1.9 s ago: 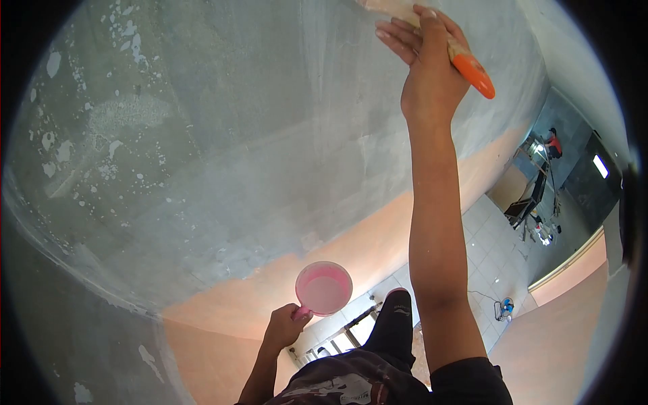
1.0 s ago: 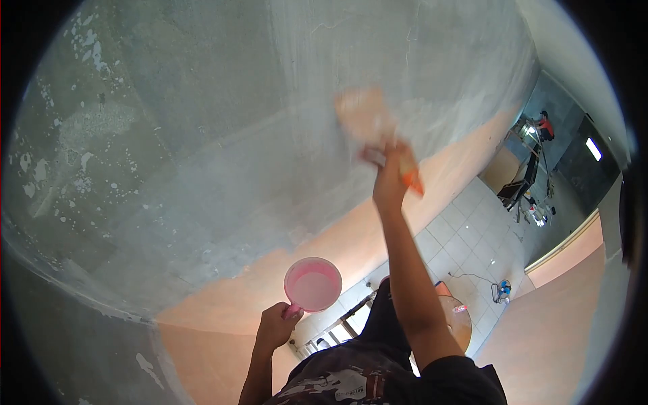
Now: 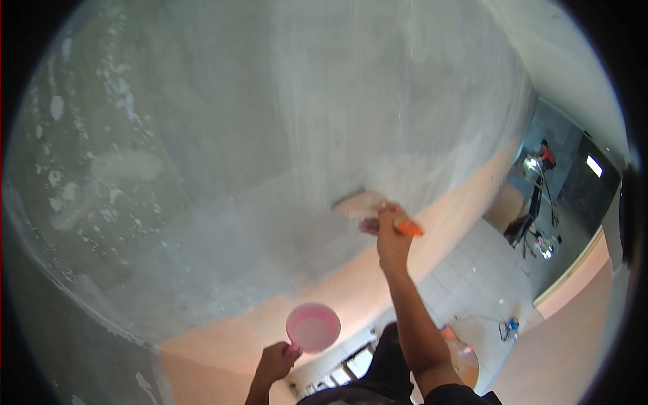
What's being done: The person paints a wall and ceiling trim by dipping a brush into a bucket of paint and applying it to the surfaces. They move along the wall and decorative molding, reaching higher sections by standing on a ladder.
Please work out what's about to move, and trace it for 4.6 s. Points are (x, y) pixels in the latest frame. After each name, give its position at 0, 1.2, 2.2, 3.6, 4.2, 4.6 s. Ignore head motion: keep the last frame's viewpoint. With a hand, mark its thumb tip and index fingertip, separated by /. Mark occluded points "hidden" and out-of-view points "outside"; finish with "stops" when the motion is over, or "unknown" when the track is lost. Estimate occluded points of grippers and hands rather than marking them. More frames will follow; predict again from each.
wide paintbrush with orange-tipped handle: (377, 211) (358, 84) outside hidden hidden (422, 1)
right hand: (385, 205)/(375, 203) (366, 76)/(355, 73) outside unknown

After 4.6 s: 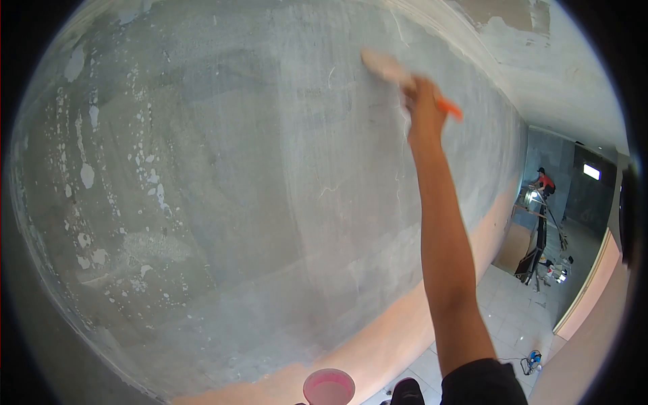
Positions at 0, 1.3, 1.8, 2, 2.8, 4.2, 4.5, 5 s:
wide paintbrush with orange-tipped handle: (408, 82) (403, 223) (365, 358) (344, 371) (311, 393) (311, 382) (303, 375) (151, 157)
pink plastic paint dipper: (328, 389) (319, 393) (313, 396) (313, 395) (303, 403) (294, 398) (289, 401) (289, 403)
right hand: (419, 81)/(411, 78) (415, 224)/(408, 219) (377, 359)/(373, 355) (353, 375)/(346, 367) (309, 396)/(306, 394) (331, 375)/(319, 373) (325, 372)/(315, 366) (166, 153)/(181, 130)

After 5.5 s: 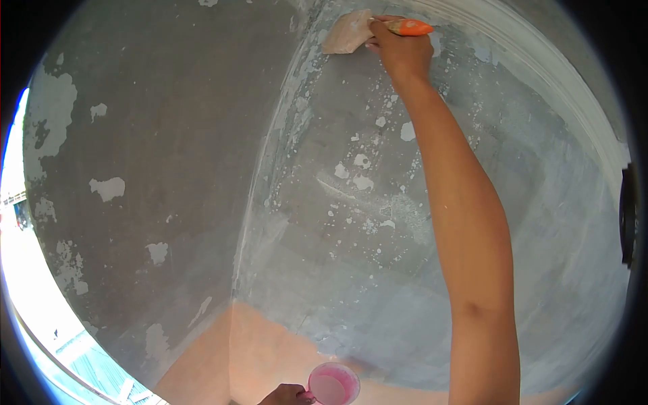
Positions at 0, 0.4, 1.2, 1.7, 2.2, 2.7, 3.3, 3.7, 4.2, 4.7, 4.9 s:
wide paintbrush with orange-tipped handle: (373, 28) (532, 124) (398, 31) (591, 144) (511, 85) (587, 147) (440, 181) (258, 227) (300, 73) (253, 288) (241, 308)
pink plastic paint dipper: (333, 385) (324, 384) (334, 388) (327, 387) (336, 393) (325, 389) (305, 384) (295, 381) (298, 382) (296, 391) (292, 394)
left hand: (317, 401)/(304, 402) (308, 399)/(293, 401) (314, 398)/(302, 401) (307, 397)/(294, 399) (317, 400)/(304, 404) (308, 398)/(294, 401) (292, 400)/(280, 402) (282, 397)/(271, 398) (285, 397)/(275, 398) (284, 404)/outside outside
right hand: (371, 24)/(376, 22) (539, 112)/(538, 110) (406, 8)/(409, 20) (590, 131)/(598, 138) (545, 58)/(543, 60) (587, 137)/(593, 140) (338, 21)/(340, 14) (268, 234)/(260, 229) (306, 84)/(302, 78) (254, 294)/(248, 288) (243, 313)/(240, 309)

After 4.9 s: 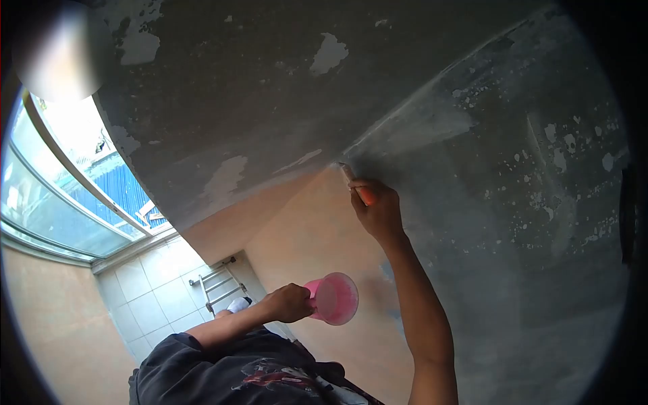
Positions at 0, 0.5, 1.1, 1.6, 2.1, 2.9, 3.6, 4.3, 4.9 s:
wide paintbrush with orange-tipped handle: (355, 184) (548, 82) (575, 61) (431, 126) (525, 108) hidden hidden (565, 85) (425, 185)
right hand: (355, 190)/(354, 185) (539, 83)/(542, 74) (573, 52)/(571, 51) (420, 153)/(420, 143) unknown

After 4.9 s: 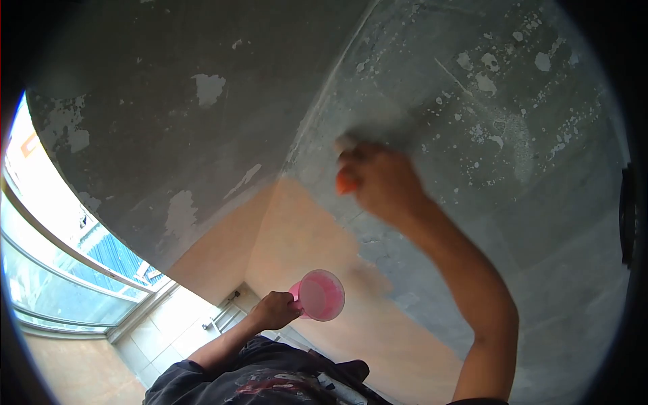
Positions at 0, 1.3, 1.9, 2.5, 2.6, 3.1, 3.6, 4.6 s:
wide paintbrush with orange-tipped handle: (346, 162) (314, 215) (341, 130) (413, 93) (404, 156) (329, 271) (335, 271) (362, 286)
pink plastic paint dipper: (319, 296) (326, 300) (324, 295) (319, 290) (317, 287) (304, 270) (312, 273) (327, 278)
left hand: (301, 311)/(289, 309) (309, 315)/(297, 312) (305, 311)/(295, 309) (301, 308)/(292, 307) (299, 306)/(289, 303) (287, 292)/(278, 289) (294, 293)/(285, 290) (309, 297)/(298, 292)
right hand: (354, 171)/(347, 163) (314, 228)/(321, 217) (324, 149)/(332, 139) (399, 99)/(396, 81) (403, 155)/(402, 142) (326, 272)/(327, 265) (332, 272)/(332, 267) (380, 297)/(378, 293)

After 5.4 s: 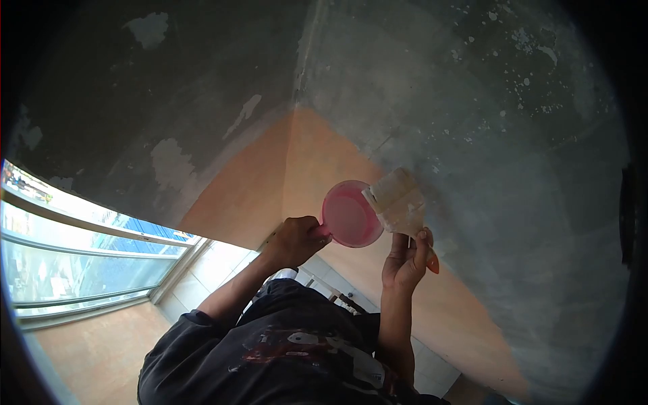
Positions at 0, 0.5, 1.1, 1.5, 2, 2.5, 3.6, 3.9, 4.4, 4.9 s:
wide paintbrush with orange-tipped handle: (407, 216) (449, 176) (318, 106) (331, 118) (312, 112) (322, 126) (416, 149) (508, 147) (519, 23) (337, 93)
pink plastic paint dipper: (351, 214) (350, 220) (335, 229) (333, 228) (321, 231) (308, 231) (335, 232) (333, 233) (338, 232) (345, 236)
left hand: (329, 238)/(317, 234) (328, 241)/(317, 239) (317, 252)/(307, 250) (315, 249)/(306, 250) (307, 254)/(298, 253) (295, 253)/(286, 256) (315, 255)/(302, 253) (314, 255)/(304, 253) (319, 253)/(308, 254) (324, 255)/(314, 252)
right hand: (426, 233)/(422, 227) (451, 184)/(454, 180) (318, 120)/(318, 111) (332, 126)/(329, 119) (313, 120)/(311, 112) (320, 136)/(318, 127) (420, 161)/(419, 148) (508, 157)/(513, 148) (524, 26)/(520, 6) (347, 100)/(338, 89)

